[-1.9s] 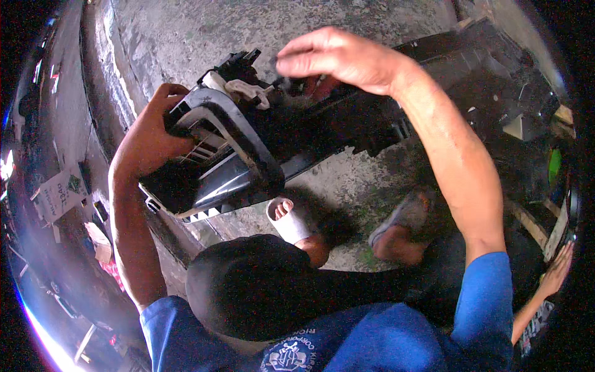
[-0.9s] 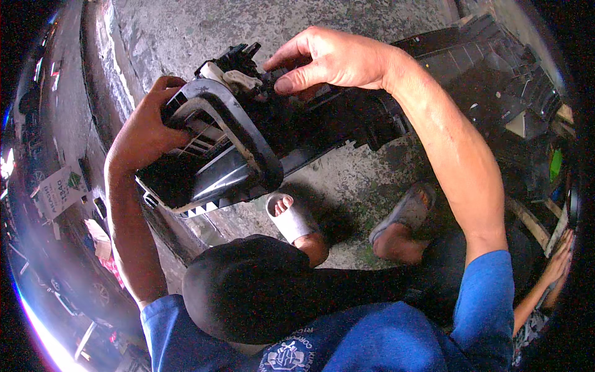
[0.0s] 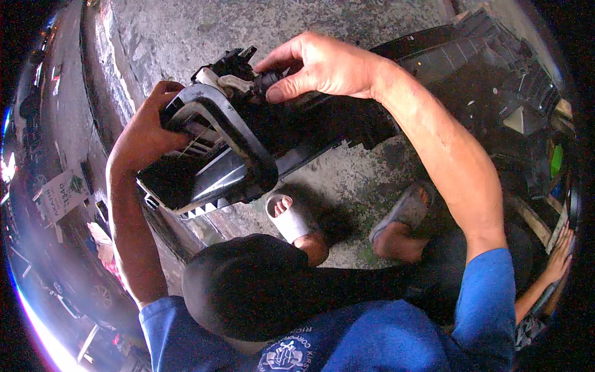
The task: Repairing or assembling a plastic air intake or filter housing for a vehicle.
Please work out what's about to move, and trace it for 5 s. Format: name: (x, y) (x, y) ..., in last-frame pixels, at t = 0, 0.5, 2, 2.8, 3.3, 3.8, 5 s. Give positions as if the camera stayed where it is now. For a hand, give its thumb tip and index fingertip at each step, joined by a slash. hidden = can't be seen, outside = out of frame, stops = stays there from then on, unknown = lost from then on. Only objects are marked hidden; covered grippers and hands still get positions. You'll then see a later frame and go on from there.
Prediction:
left hand: (189, 139)/(193, 103) (188, 138)/(192, 101) (187, 143)/(193, 104) (187, 142)/(193, 104) (186, 139)/(190, 100) (187, 142)/(193, 103) (187, 144)/(188, 85)
right hand: (268, 101)/(259, 78) (283, 103)/(258, 69) (276, 93)/(266, 75) (277, 99)/(260, 78) (279, 99)/(261, 79) (284, 106)/(260, 79) (282, 97)/(261, 78)

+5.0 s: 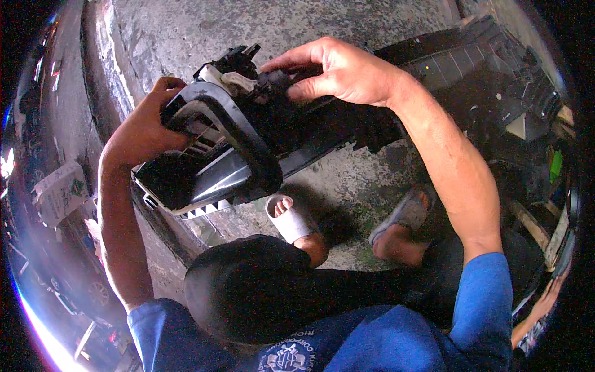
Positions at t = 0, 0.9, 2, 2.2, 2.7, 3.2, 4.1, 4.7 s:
round black vacuum actuator: (275, 85) (278, 83) (284, 82) (276, 82) (272, 82) (274, 83) (273, 85) (304, 62)
left hand: (187, 142)/(189, 82) (185, 145)/(191, 82) (185, 146)/(190, 82) (184, 142)/(189, 88) (185, 141)/(189, 88) (183, 146)/(191, 81) (183, 148)/(187, 100) (185, 145)/(189, 104)
right hand: (288, 97)/(266, 77) (289, 98)/(266, 76) (295, 89)/(277, 71) (287, 92)/(270, 75) (277, 90)/(267, 74) (282, 96)/(266, 72) (284, 100)/(263, 77) (279, 33)/(267, 52)

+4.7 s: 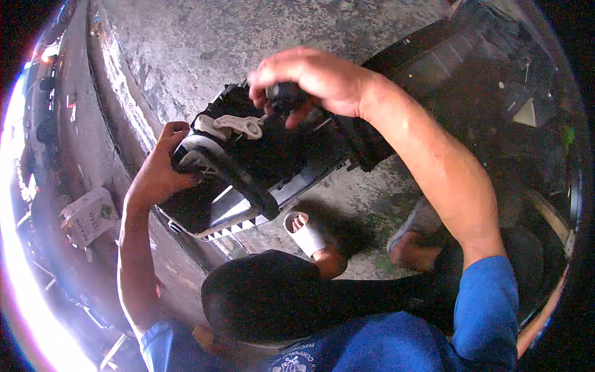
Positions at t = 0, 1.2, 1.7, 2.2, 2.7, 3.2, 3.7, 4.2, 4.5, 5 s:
round black vacuum actuator: (284, 97) (277, 97) (270, 100) (259, 103) (257, 117) (263, 118) stops
left hand: (198, 179)/(198, 140) (200, 181)/(193, 123) (198, 180)/(198, 138) (200, 181)/(201, 142) (198, 180)/(200, 143) (201, 179)/(201, 136) (199, 181)/(196, 123) (201, 180)/(198, 123) (198, 180)/(195, 124) (200, 176)/(197, 130)
right hand: (254, 76)/(251, 92) (248, 82)/(249, 97) (249, 106)/(259, 110) (249, 126)/(239, 98) (263, 142)/(241, 95) (262, 128)/(251, 109) (259, 130)/(254, 109) (260, 135)/(250, 111) (262, 136)/(258, 108) (263, 132)/(257, 112)

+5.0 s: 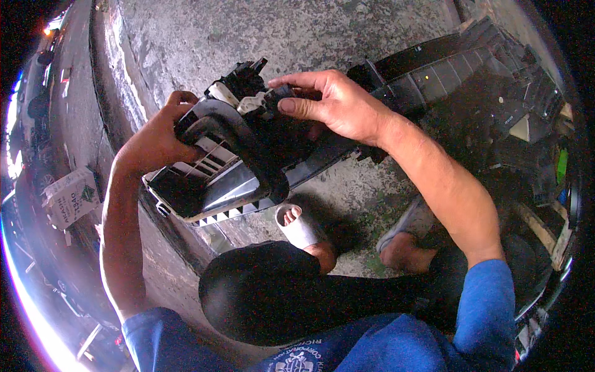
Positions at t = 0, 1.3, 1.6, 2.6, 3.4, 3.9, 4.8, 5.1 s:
round black vacuum actuator: (279, 98) (280, 99) (279, 98) (276, 96) (291, 85) (282, 90) (291, 94) (290, 94)
left hand: (199, 154)/(201, 106) (200, 155)/(205, 114) (202, 148)/(199, 112) (175, 150)/(181, 98) (235, 110)/(222, 101) (223, 112)/(222, 97) (235, 104)/(222, 98) (232, 103)/(230, 89)
right hand: (278, 110)/(271, 92) (275, 114)/(268, 92) (273, 113)/(267, 91) (273, 107)/(266, 93) (273, 66)/(274, 78) (266, 99)/(264, 91) (283, 82)/(268, 87) (283, 74)/(274, 87)

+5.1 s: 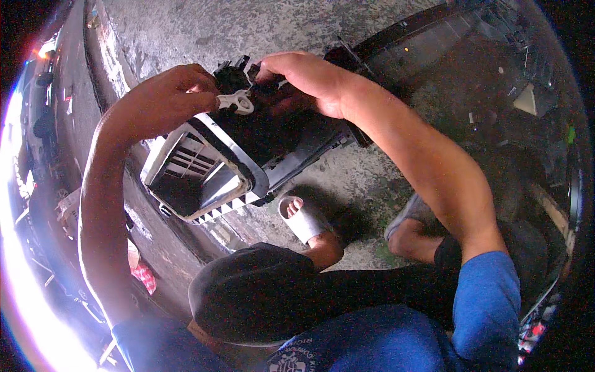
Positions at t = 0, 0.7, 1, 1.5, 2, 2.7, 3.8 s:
black plastic air intake housing: (252, 142) (251, 144) (251, 143) (250, 143) (246, 157) stops
round black vacuum actuator: (268, 87) (254, 84) (255, 88) (253, 92) (247, 112) stops
left hand: (212, 104)/(211, 90) (216, 102)/(205, 95) (219, 98)/(205, 91) (212, 101)/(206, 97) (210, 124)/(213, 117) (211, 108)/(207, 112) (214, 108)/(209, 110)
right hand: (257, 68)/(252, 83) (244, 88)/(237, 89) (243, 87)/(243, 93) (246, 102)/(236, 88) (242, 119)/(233, 106) (249, 130)/(241, 109) (252, 127)/(241, 109)

